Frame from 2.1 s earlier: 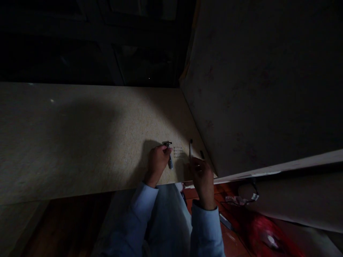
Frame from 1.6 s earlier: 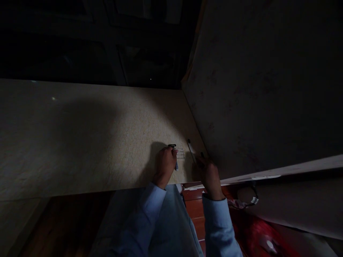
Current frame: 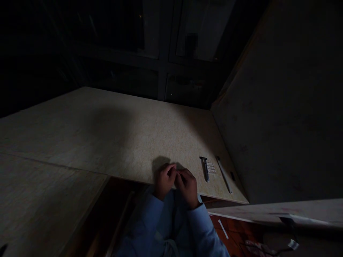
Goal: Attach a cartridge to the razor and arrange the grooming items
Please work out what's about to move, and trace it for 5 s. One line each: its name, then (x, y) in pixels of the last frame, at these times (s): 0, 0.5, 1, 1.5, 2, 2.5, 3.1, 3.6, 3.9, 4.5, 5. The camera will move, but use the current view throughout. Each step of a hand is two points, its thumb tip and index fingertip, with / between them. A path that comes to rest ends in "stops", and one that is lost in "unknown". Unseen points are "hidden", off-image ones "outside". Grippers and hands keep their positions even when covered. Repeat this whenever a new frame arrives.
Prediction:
right hand: (177, 173)/(173, 173) (176, 174)/(172, 175) (175, 174)/(172, 176) (175, 175)/(172, 175) (175, 175)/(172, 175) (176, 174)/(172, 175) (175, 174)/(172, 175) (179, 178)/(174, 179) (209, 186)/(205, 181) (234, 178)/(225, 173) (232, 177)/(226, 175)

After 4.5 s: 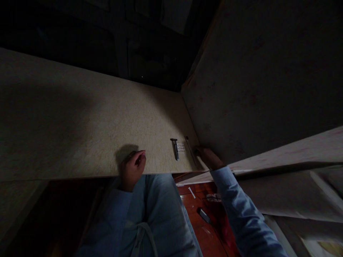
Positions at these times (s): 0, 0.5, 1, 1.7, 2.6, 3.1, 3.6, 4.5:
white toothbrush with dark bristles: (192, 152) (192, 152) (192, 152) (192, 152) (192, 152) (192, 152) (192, 152) (188, 142)
black and teal razor cartridge: (197, 151) (197, 151) (195, 149) (182, 147) stops
right hand: (199, 154)/(192, 151) (197, 153)/(193, 153) (195, 149)/(192, 144) (182, 147)/(183, 147) (184, 151)/(179, 151) (180, 155)/(176, 152) (181, 156)/(176, 152) (186, 152)/(182, 149)

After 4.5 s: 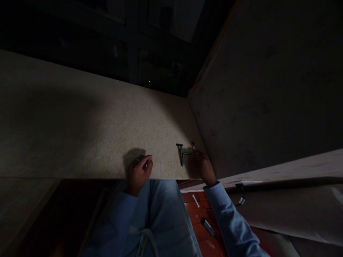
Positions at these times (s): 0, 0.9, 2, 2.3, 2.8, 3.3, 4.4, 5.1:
gray and black razor: (181, 154) (169, 155) (131, 149) (131, 150) (131, 151) (132, 151) (131, 147) (131, 148)
white toothbrush with dark bristles: (195, 148) (180, 149) (145, 146) (148, 157) (148, 156) (148, 155) (150, 155) (151, 154)
clear plastic cartridge tray: (187, 153) (176, 152) (141, 151) stops
black and teal razor cartridge: (187, 153) (176, 155) (141, 153) stops
left hand: (151, 160)/(154, 159) (151, 159)/(154, 157) (130, 156)/(130, 148) (131, 156)/(131, 149) (131, 157)/(131, 148) (137, 159)/(131, 148) (129, 158)/(134, 152) (131, 158)/(133, 154)
right hand: (193, 158)/(189, 155) (182, 157)/(178, 155) (149, 151)/(144, 151) (151, 154)/(143, 154) (149, 156)/(145, 152) (146, 159)/(142, 157) (146, 158)/(146, 153) (145, 159)/(145, 153)

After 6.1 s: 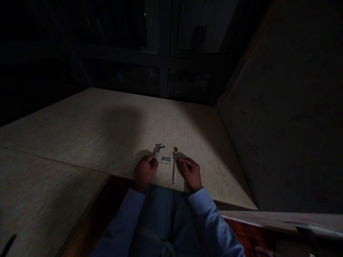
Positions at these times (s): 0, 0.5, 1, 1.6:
gray and black razor: (156, 153) (164, 165) (170, 166) (175, 168)
left hand: (155, 160)/(157, 158) (165, 170)/(165, 162) (173, 172)/(173, 159) (173, 173)/(178, 169)
right hand: (181, 160)/(176, 162) (181, 160)/(177, 162) (183, 159)/(179, 160) (187, 170)/(186, 161)

